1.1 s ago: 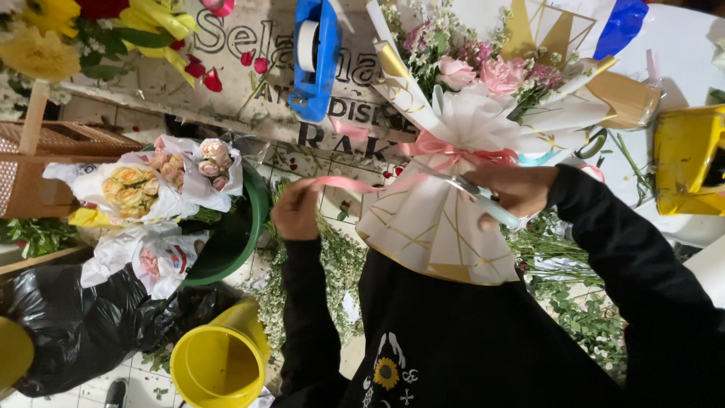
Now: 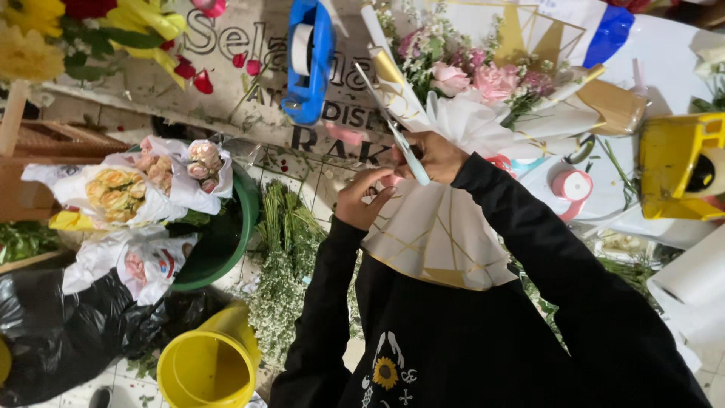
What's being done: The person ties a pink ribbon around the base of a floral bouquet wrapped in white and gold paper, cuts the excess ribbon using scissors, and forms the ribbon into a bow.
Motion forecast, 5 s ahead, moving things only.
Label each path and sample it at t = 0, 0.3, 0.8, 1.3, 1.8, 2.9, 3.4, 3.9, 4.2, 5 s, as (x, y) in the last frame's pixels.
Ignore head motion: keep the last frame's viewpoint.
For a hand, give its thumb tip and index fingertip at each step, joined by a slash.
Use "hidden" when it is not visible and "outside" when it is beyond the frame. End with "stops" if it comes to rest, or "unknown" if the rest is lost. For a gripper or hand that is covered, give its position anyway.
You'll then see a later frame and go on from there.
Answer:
scissors with pale blue handles: (397, 134) (404, 140) (451, 163) (439, 169) (595, 196) (462, 156) (499, 157) (622, 197) (617, 225) (536, 192)
pink satin ribbon bow: (425, 162) (437, 161) (427, 153) (427, 152) (435, 157) (432, 160) (441, 153) (428, 155) (431, 156) (467, 159)
left hand: (396, 187)/(394, 173) (393, 184)/(395, 179) (354, 196)/(356, 191) (339, 199)/(339, 197) (511, 220)/(513, 188) (380, 219)/(364, 217) (391, 198)/(368, 190) (472, 192)/(474, 180) (467, 173)/(464, 172) (420, 259)/(426, 252)
right hand: (394, 179)/(399, 169) (401, 179)/(409, 165) (496, 176)/(485, 150) (466, 178)/(471, 166) (546, 237)/(535, 234) (517, 156)/(495, 127) (488, 160)/(488, 139) (581, 222)/(562, 207) (577, 236)/(555, 230) (534, 217)/(530, 172)

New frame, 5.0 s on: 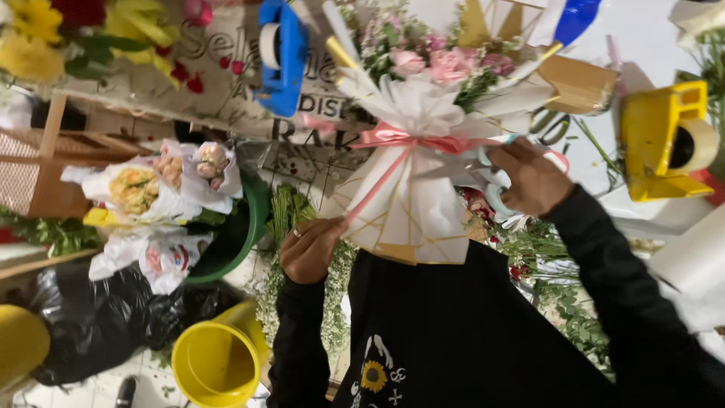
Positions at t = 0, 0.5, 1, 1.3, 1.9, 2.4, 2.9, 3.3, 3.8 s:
scissors with pale blue handles: (487, 172) (389, 182) (395, 184) (395, 184) (427, 171) (556, 167) (552, 135) (555, 128) (555, 128)
pink satin ribbon bow: (410, 141) (386, 138) (393, 144) (394, 145) (403, 151) (403, 151) (403, 151) (408, 152) (409, 156)
bouquet in white and gold paper: (421, 113) (421, 113) (421, 113) (421, 113) (421, 113) (411, 127) (412, 127) (417, 122) (417, 122)
left hand: (343, 226)/(350, 220) (324, 245)/(334, 247) (312, 241)/(322, 245) (304, 246)/(321, 248) (293, 224)/(295, 223) (390, 237)/(383, 225) (366, 160)/(363, 141) (373, 175)/(379, 168) (425, 168)/(415, 164)
right hand: (490, 199)/(487, 155) (437, 164)/(416, 151) (445, 183)/(421, 160) (444, 187)/(422, 162) (429, 174)/(430, 156) (511, 178)/(521, 193) (519, 167)/(542, 167) (459, 178)/(459, 173) (437, 167)/(431, 170)

